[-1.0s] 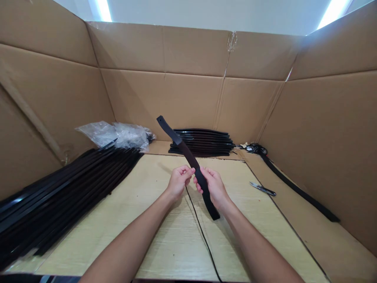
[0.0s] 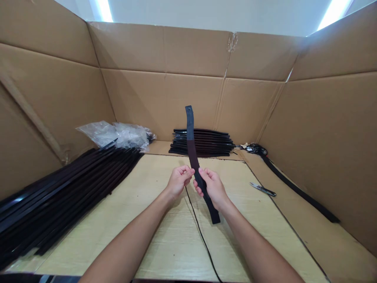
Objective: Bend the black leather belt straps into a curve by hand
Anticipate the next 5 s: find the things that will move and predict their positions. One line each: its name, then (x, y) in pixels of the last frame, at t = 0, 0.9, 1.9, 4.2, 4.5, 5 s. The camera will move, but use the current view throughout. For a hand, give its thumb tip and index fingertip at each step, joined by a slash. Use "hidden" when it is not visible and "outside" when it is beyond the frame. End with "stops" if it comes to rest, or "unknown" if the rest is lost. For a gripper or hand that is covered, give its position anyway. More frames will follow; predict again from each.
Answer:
right hand: (199, 168)/(198, 178) (191, 178)/(196, 176) (191, 181)/(191, 176) (190, 183)/(191, 175) (192, 176)/(196, 177) (197, 170)/(197, 174)

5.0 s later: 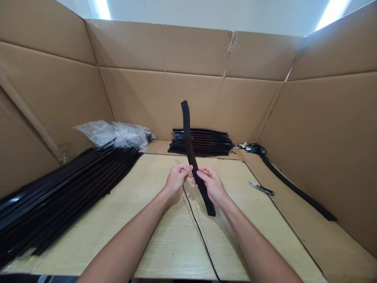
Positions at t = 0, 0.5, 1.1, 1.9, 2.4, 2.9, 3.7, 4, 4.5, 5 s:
curved black strap with brown wrapping: (191, 159) (189, 161) (192, 161) (192, 158) (196, 162) (192, 163) (196, 174) (198, 177) stops
thin dark cord: (200, 230) (200, 230) (201, 233) (200, 233) (200, 234) (199, 232) (197, 231) (199, 235) (202, 239) (202, 241)
left hand: (194, 166)/(188, 174) (195, 174)/(192, 174) (195, 168)/(189, 174) (194, 170)/(191, 174) (197, 168)/(190, 176) unknown
right hand: (196, 169)/(196, 173) (189, 181)/(192, 176) (199, 166)/(198, 176) (188, 183)/(197, 178) (200, 167)/(201, 178) (194, 170)/(194, 169) (191, 182)/(195, 180) (195, 183)/(197, 182) (198, 182)/(198, 179) (199, 182)/(199, 177)

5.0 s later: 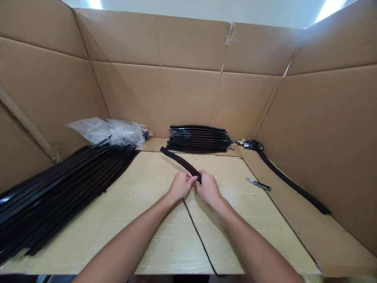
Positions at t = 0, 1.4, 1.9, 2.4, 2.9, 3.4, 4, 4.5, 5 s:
curved black strap with brown wrapping: (196, 174) (196, 174) (196, 174) (196, 174) (195, 172) (192, 165) (187, 162) (187, 161) (187, 154)
thin dark cord: (199, 237) (199, 237) (199, 237) (199, 237) (199, 236) (196, 232) (196, 230) (194, 228) (194, 227)
left hand: (197, 177)/(193, 183) (197, 177)/(193, 183) (197, 177)/(193, 183) (197, 177)/(193, 183) (197, 176)/(193, 181) (196, 169)/(189, 175) (195, 166)/(189, 171) (192, 170)/(187, 172) (188, 164)/(184, 171)
right hand: (197, 179)/(197, 174) (197, 179)/(196, 174) (197, 179)/(197, 174) (197, 179)/(197, 174) (194, 178)/(195, 175) (195, 166)/(189, 171) (193, 166)/(188, 168) (186, 177)/(191, 172) (191, 167)/(194, 169)

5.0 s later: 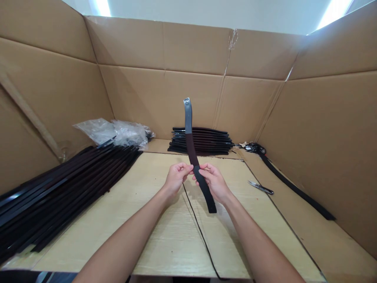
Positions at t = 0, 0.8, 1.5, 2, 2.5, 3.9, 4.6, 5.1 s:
curved black strap with brown wrapping: (193, 156) (191, 160) (193, 162) (192, 161) (193, 162) (193, 163) (191, 164) (192, 161)
right hand: (197, 169)/(199, 171) (189, 183)/(189, 167) (199, 166)/(192, 168) (196, 169)/(193, 164) (191, 184)/(189, 169) (191, 177)/(189, 166) (191, 180)/(190, 164) (190, 181)/(186, 170)

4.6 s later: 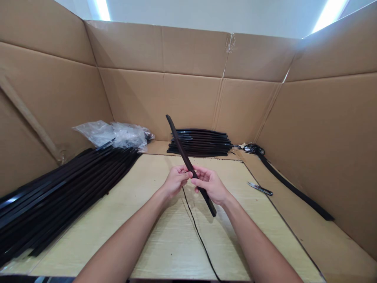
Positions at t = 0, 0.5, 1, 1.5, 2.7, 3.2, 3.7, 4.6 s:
curved black strap with brown wrapping: (189, 166) (190, 162) (187, 153) (187, 159) (189, 158) (184, 156) (187, 158) (192, 157)
right hand: (189, 181)/(188, 166) (188, 182)/(185, 172) (194, 171)/(192, 162) (189, 180)/(190, 175) (191, 176)/(194, 176) (189, 181)/(189, 170) (195, 171)/(195, 172) (192, 181)/(195, 173)

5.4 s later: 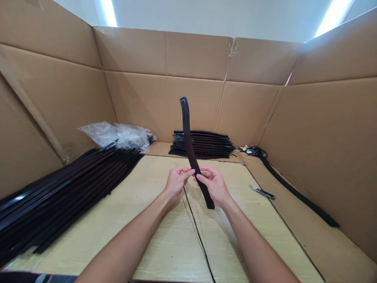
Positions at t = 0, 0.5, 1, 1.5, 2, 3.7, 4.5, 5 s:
curved black strap with brown wrapping: (191, 156) (187, 154) (183, 158) (186, 156) (190, 158) (189, 161) (190, 162) (195, 162)
left hand: (197, 171)/(191, 174) (199, 176)/(196, 172) (198, 179)/(195, 175) (195, 171)/(187, 175) (199, 172)/(193, 170) (199, 175)/(195, 178) stops
right hand: (195, 174)/(196, 170) (189, 184)/(193, 171) (189, 182)/(194, 178) (193, 176)/(198, 175) (195, 176)/(196, 167) (192, 180)/(198, 176) (193, 179)/(194, 168) (192, 184)/(200, 178)

